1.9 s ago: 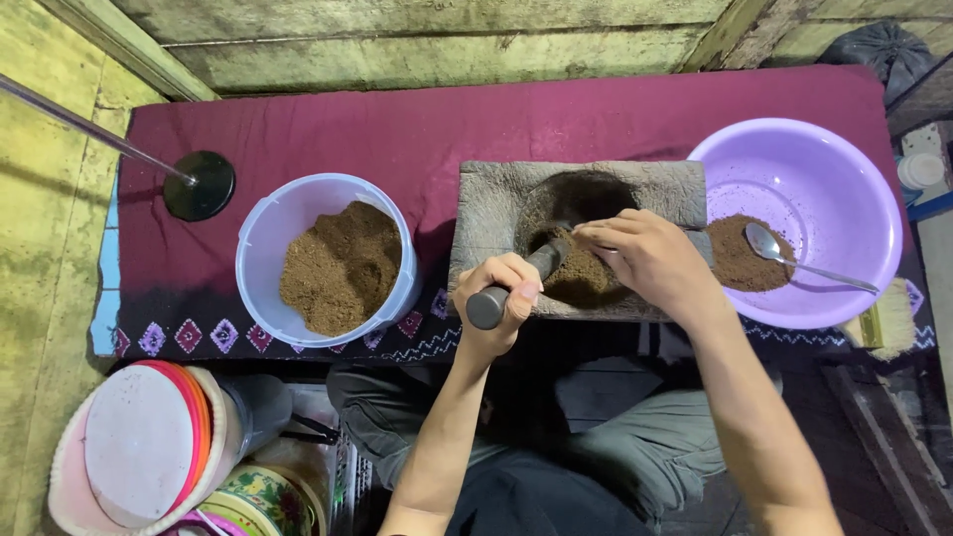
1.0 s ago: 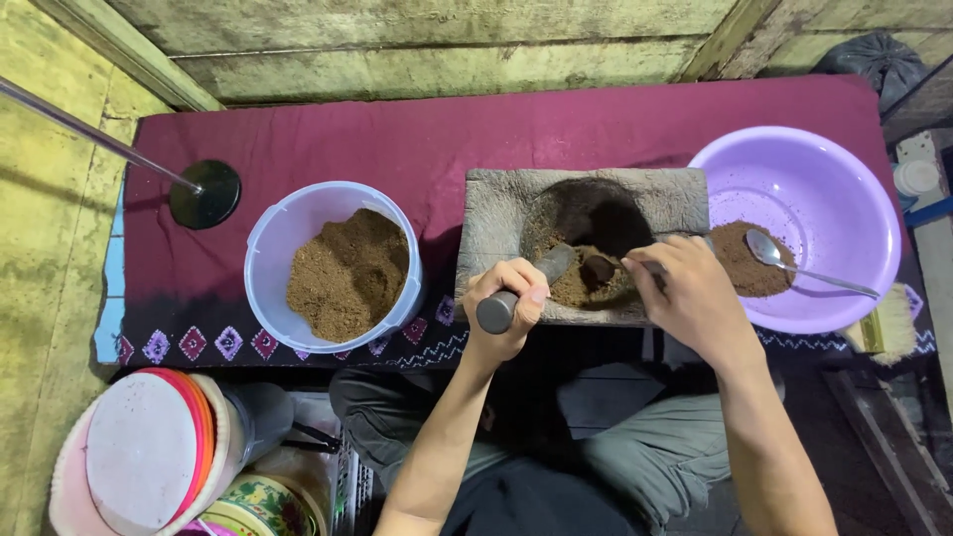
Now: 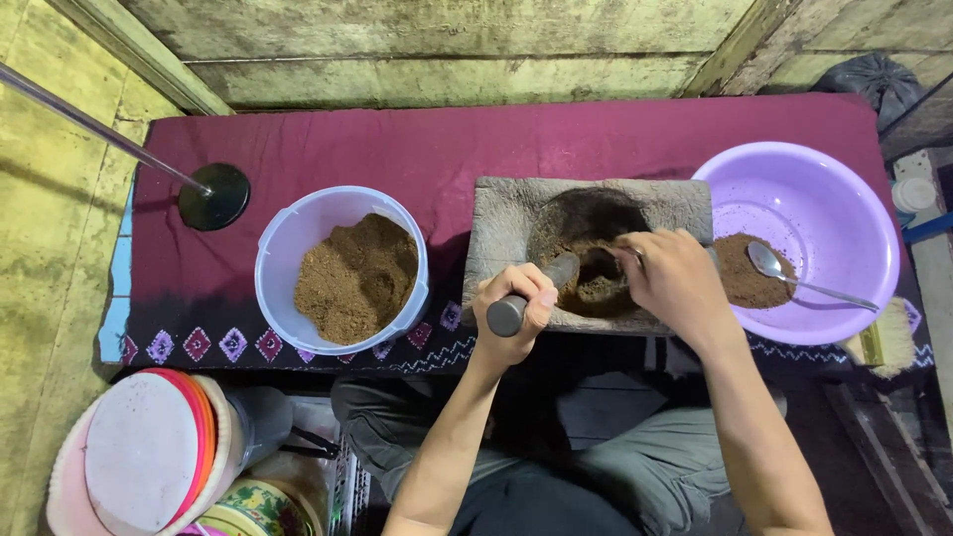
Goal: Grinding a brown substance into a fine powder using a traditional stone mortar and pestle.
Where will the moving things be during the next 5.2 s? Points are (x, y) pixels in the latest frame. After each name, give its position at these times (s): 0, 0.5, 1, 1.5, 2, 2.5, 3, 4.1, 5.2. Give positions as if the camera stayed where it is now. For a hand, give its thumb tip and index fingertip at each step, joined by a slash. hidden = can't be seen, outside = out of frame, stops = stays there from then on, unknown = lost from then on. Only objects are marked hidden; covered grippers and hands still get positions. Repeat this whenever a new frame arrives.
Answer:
small metal spoon: (614, 250) (604, 248) (614, 239) (610, 277) (605, 285) (612, 277) (623, 272) (614, 281) (605, 307)
left hand: (553, 289)/(535, 312) (553, 289)/(534, 312) (553, 286)/(534, 311) (554, 286)/(536, 315) (555, 286)/(537, 314) (552, 286)/(536, 314) (551, 287)/(537, 315) (556, 292)/(538, 316) (526, 384)/(499, 394)
right hand: (624, 253)/(618, 250) (618, 244)/(612, 243) (629, 249)/(623, 253) (625, 281)/(624, 285) (612, 280)/(617, 282) (625, 272)/(625, 274) (628, 262)/(627, 263) (616, 287)/(619, 279) (710, 288)/(638, 267)

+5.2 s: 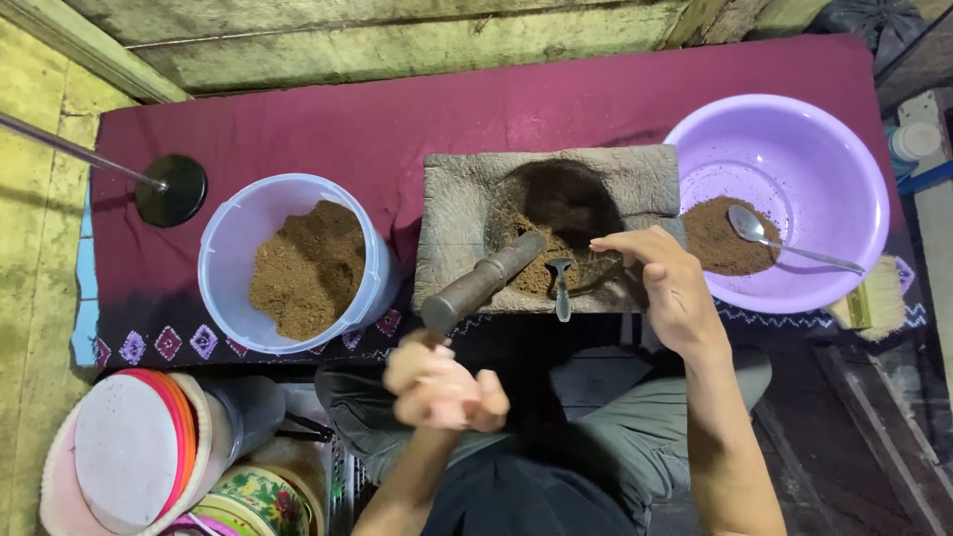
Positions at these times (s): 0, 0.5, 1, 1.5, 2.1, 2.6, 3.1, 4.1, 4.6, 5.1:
dark cylindrical pestle: (488, 277) (488, 277) (488, 277) (488, 277) (488, 277) (488, 277) (488, 277) (609, 294) (634, 212) (659, 245)
small metal spoon: (561, 290) (561, 281) (552, 292) (542, 296) (537, 295) (516, 227) (502, 214) (505, 229) (525, 254) (527, 254)
left hand: (476, 377)/(443, 390) (570, 311)/(569, 301) (553, 311)/(558, 308) (534, 330)/(552, 313) (524, 337)/(525, 332) (458, 238)/(467, 244) (488, 211)/(492, 214) (490, 236)/(489, 226) (504, 245)/(506, 243) (510, 259)/(510, 253)
right hand: (664, 267)/(598, 245) (649, 244)/(601, 258) (558, 254)/(536, 240) (595, 192)/(573, 179) (606, 214)/(593, 205) (610, 206)/(597, 204) (470, 364)/(464, 282) (674, 266)/(683, 300) (623, 184)/(630, 234) (674, 229)/(678, 261)

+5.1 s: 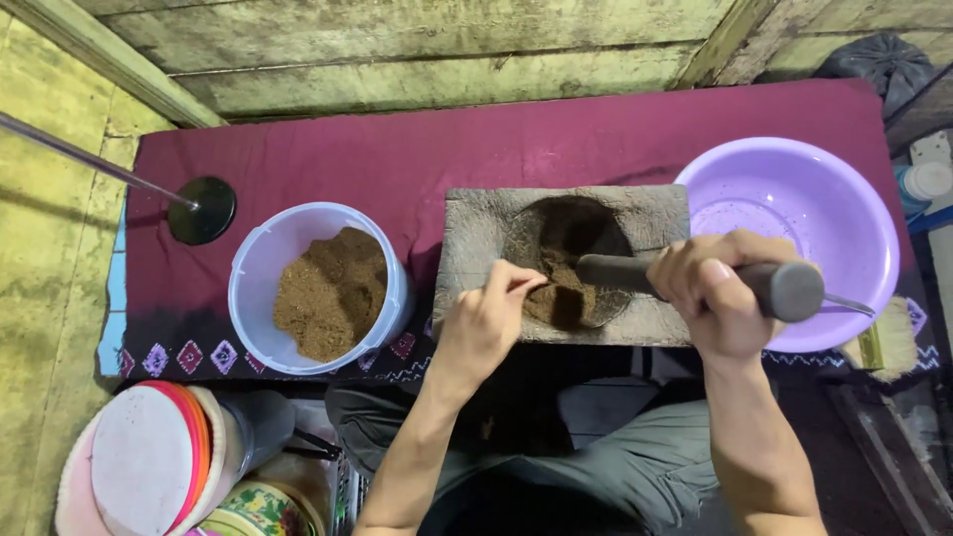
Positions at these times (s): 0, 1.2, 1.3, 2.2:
dark cylindrical pestle: (677, 278) (624, 311) (623, 299) (625, 278)
small metal spoon: (545, 280) (539, 264) (539, 262) (543, 250)
left hand: (529, 285)/(529, 279) (529, 268)/(530, 267) (530, 268)/(532, 262) (527, 273)/(533, 245)
right hand: (693, 265)/(696, 295) (635, 312)/(648, 348) (624, 293)/(628, 327) (640, 278)/(642, 296)

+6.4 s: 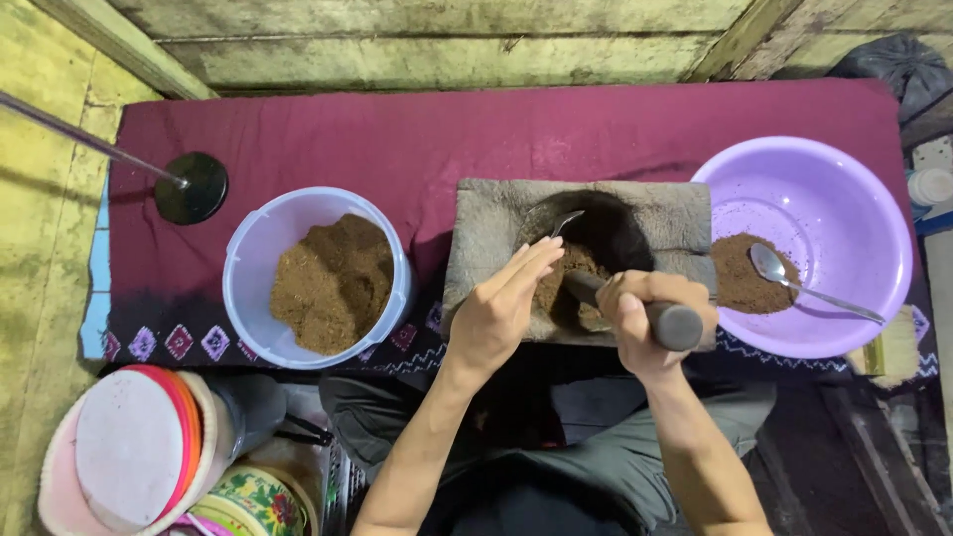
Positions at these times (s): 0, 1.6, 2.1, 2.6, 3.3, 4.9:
dark cylindrical pestle: (622, 304) (683, 301) (649, 289) (621, 305) (638, 280) (631, 318)
left hand: (540, 282)/(558, 250) (544, 275)/(563, 257) (545, 275)/(559, 245) (535, 270)/(562, 245) (543, 286)/(561, 275) (543, 274)/(565, 251)
right hand: (627, 304)/(627, 316) (758, 313)/(778, 309) (670, 280)/(671, 299) (616, 299)/(615, 323) (662, 252)/(668, 283) (632, 319)/(630, 344)

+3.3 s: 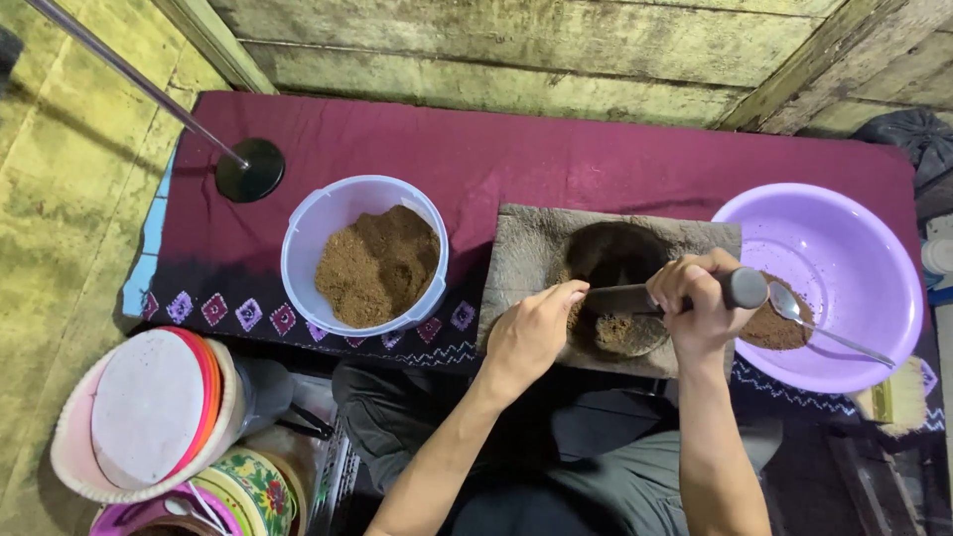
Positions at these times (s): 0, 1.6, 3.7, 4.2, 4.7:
dark cylindrical pestle: (660, 296) (653, 324) (735, 350) (681, 319) (643, 311)
small metal spoon: hidden hidden (600, 291) (596, 269) (591, 245)
left hand: (573, 292)/(588, 287) (574, 280)/(596, 262) (581, 300)/(596, 285) (575, 279)/(602, 270) (571, 276)/(604, 260)
right hand: (684, 272)/(688, 301) (655, 322)/(651, 349) (774, 399)/(804, 416) (706, 312)/(700, 341) (642, 307)/(641, 327)

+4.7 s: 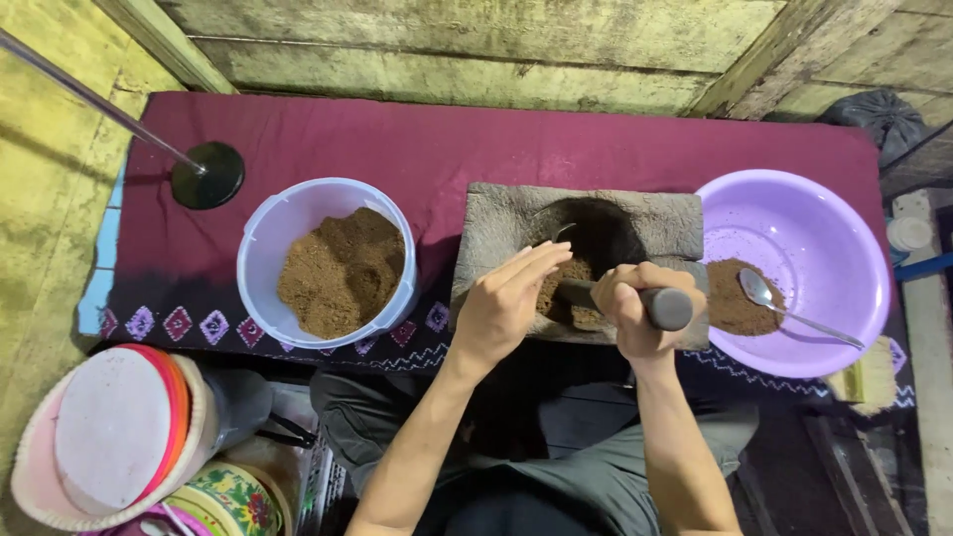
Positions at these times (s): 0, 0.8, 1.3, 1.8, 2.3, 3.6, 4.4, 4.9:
dark cylindrical pestle: (614, 299) (647, 319) (625, 305) (636, 293) (675, 297) (628, 314) (623, 311) (633, 311)
small metal spoon: (560, 232) (564, 236) (566, 238) (569, 261) (572, 283) (571, 237) hidden hidden
left hand: (541, 265)/(574, 247) (544, 278)/(559, 256) (547, 270)/(572, 254) (550, 271)/(569, 255) (556, 286)/(571, 267) (551, 272)/(578, 256) (550, 272)/(563, 246) (552, 279)/(565, 255)
right hand: (613, 296)/(613, 315) (642, 339)/(662, 356) (624, 304)/(626, 329) (649, 288)/(639, 319) (691, 317)/(715, 343) (645, 322)/(644, 340) (644, 315)/(649, 327) (654, 315)/(652, 330)

